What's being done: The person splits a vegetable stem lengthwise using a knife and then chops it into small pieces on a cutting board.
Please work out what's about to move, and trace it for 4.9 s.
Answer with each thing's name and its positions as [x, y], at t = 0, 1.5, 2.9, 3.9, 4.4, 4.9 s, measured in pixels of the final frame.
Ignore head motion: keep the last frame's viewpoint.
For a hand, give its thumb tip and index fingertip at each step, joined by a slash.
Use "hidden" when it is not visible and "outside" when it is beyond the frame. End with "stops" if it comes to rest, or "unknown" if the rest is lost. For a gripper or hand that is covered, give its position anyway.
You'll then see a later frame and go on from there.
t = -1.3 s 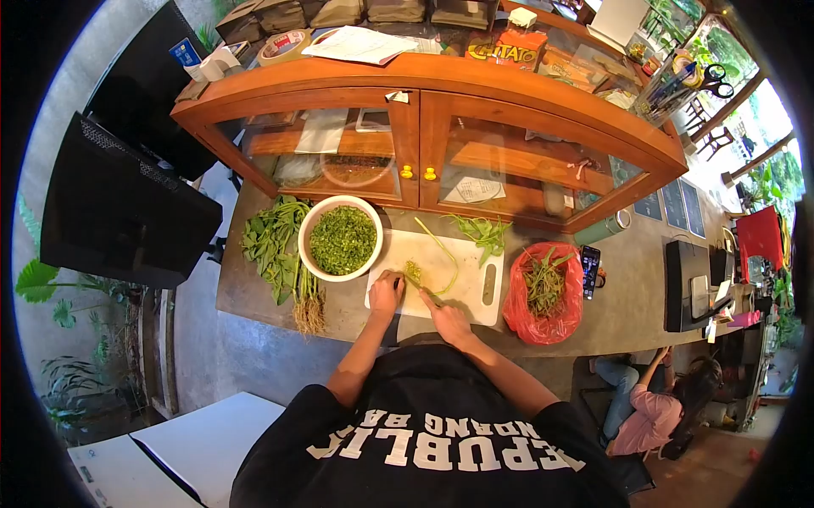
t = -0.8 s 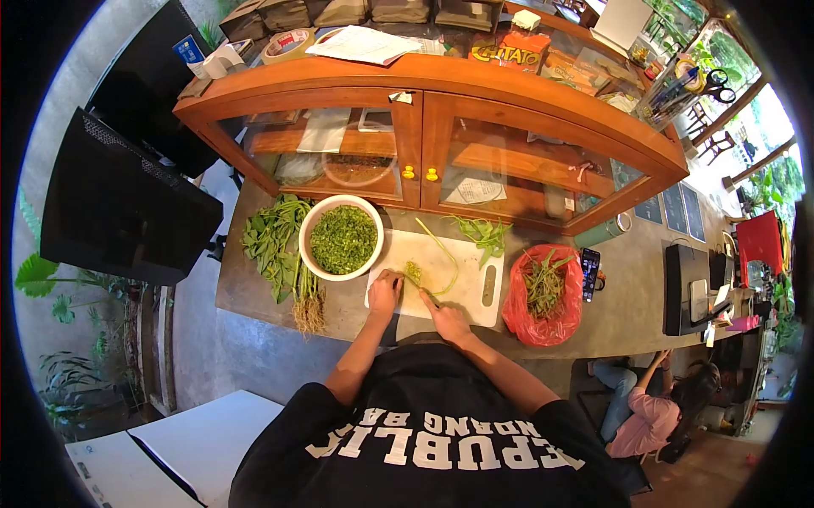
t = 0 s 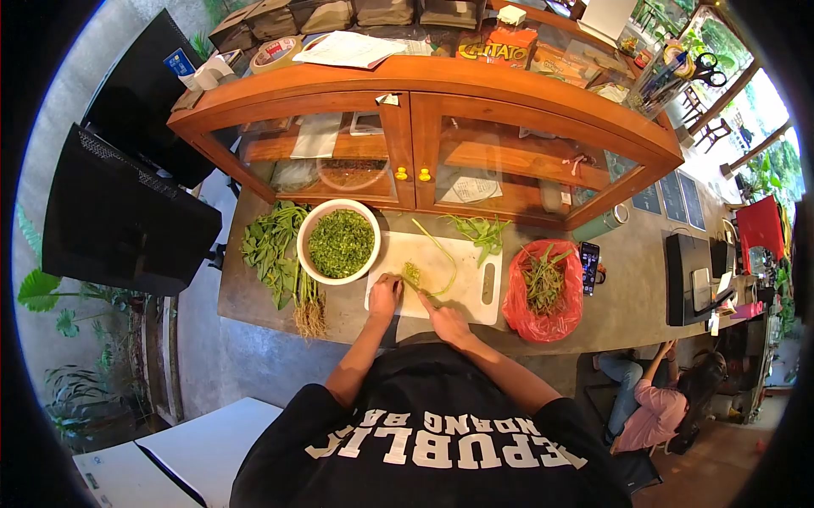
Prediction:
split green vegetable stem: [396, 278] hidden hidden hidden hidden [385, 307]

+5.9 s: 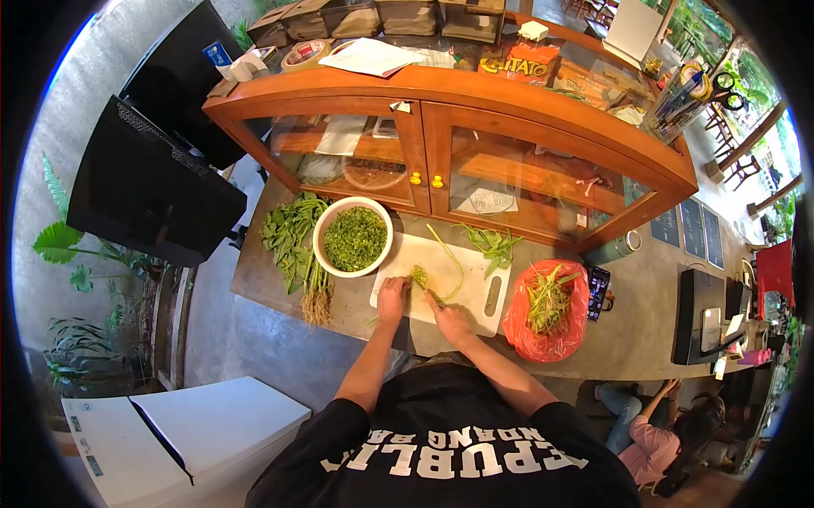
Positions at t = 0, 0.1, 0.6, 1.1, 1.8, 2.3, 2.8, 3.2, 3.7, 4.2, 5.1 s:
split green vegetable stem: [388, 305] [388, 305] [386, 307] [384, 309] [386, 309] [385, 310] [384, 310] [384, 311] [382, 311] [381, 312] [366, 299]
left hand: [408, 283]/[406, 280] [408, 282]/[407, 279] [407, 283]/[407, 279] [406, 282]/[407, 279] [406, 282]/[406, 279] [405, 285]/[405, 281] [405, 283]/[401, 274] [405, 284]/[402, 282] [401, 285]/[402, 280] [402, 285]/[403, 281] [341, 268]/[343, 264]

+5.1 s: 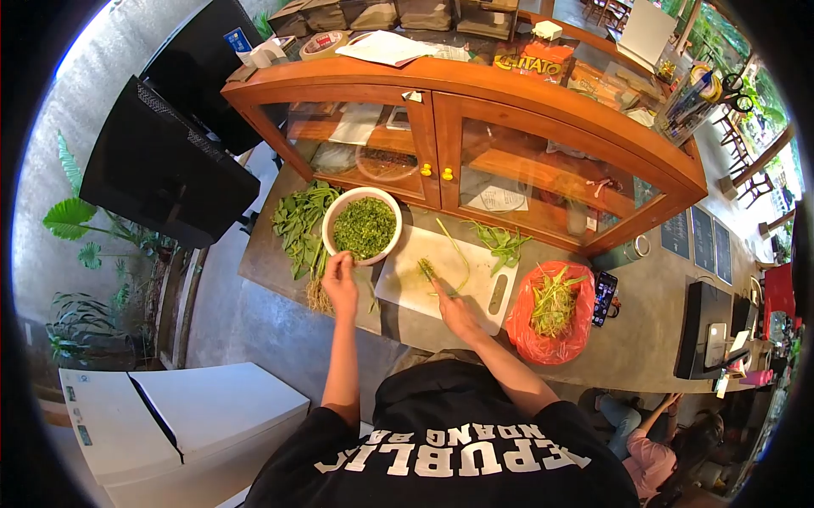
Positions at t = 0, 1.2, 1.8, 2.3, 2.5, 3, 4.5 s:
small kitchen knife: [435, 281] [427, 288] [429, 295] [423, 296] [422, 295] [420, 291] [416, 291]
split green vegetable stem: [370, 287] [375, 302] stops
left hand: [348, 254]/[349, 250] [411, 279]/[410, 275] [409, 283]/[406, 279] stops
right hand: [444, 303]/[437, 277] [440, 309]/[431, 287] [440, 321]/[433, 294] [433, 321]/[426, 294] [432, 321]/[425, 294] [430, 314]/[423, 288] [426, 317]/[420, 289]

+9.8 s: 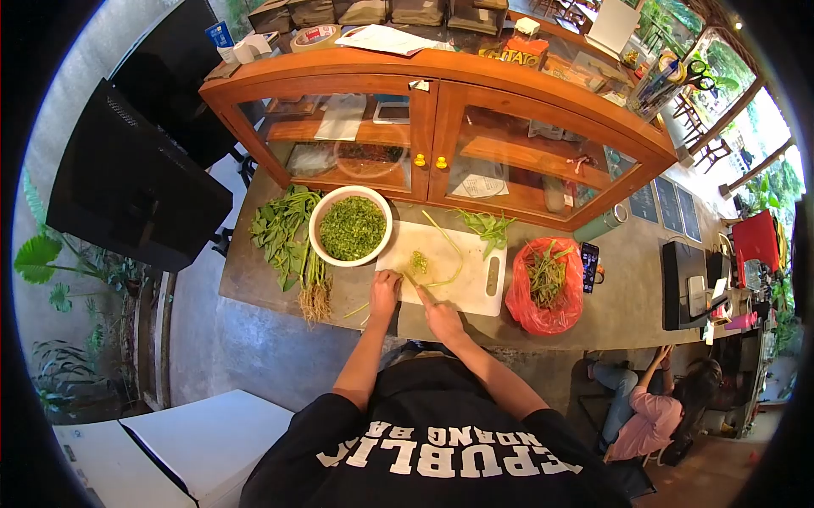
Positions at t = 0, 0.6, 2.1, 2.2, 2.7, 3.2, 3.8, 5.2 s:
left hand: [399, 278]/[400, 274] [399, 276]/[399, 272] [401, 276]/[401, 273] [401, 276]/[401, 273] [396, 285]/[387, 271] [378, 300]/[376, 295] [400, 276]/[400, 269] [401, 276]/[402, 273]

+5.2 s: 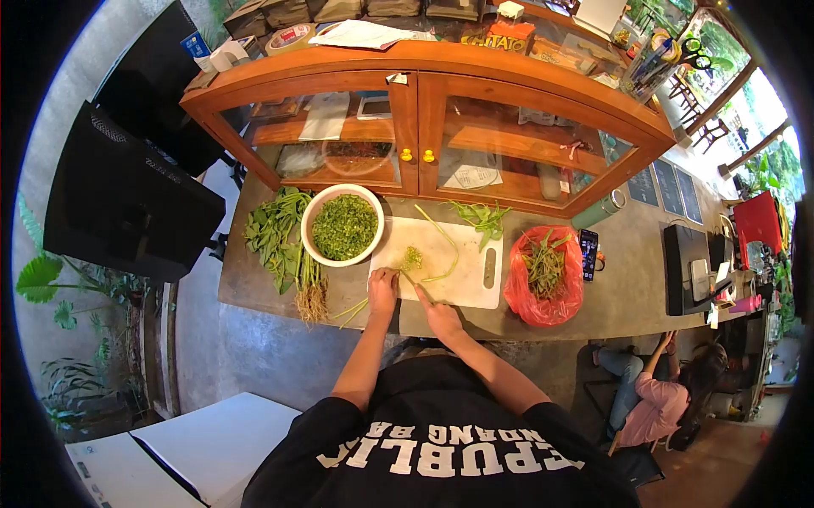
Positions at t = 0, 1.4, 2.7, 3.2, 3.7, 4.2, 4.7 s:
right hand: [433, 307]/[419, 280] [432, 310]/[417, 281] [435, 308]/[418, 282] [433, 307]/[419, 280] [437, 310]/[421, 285] [441, 309]/[421, 284] [441, 292]/[420, 269]

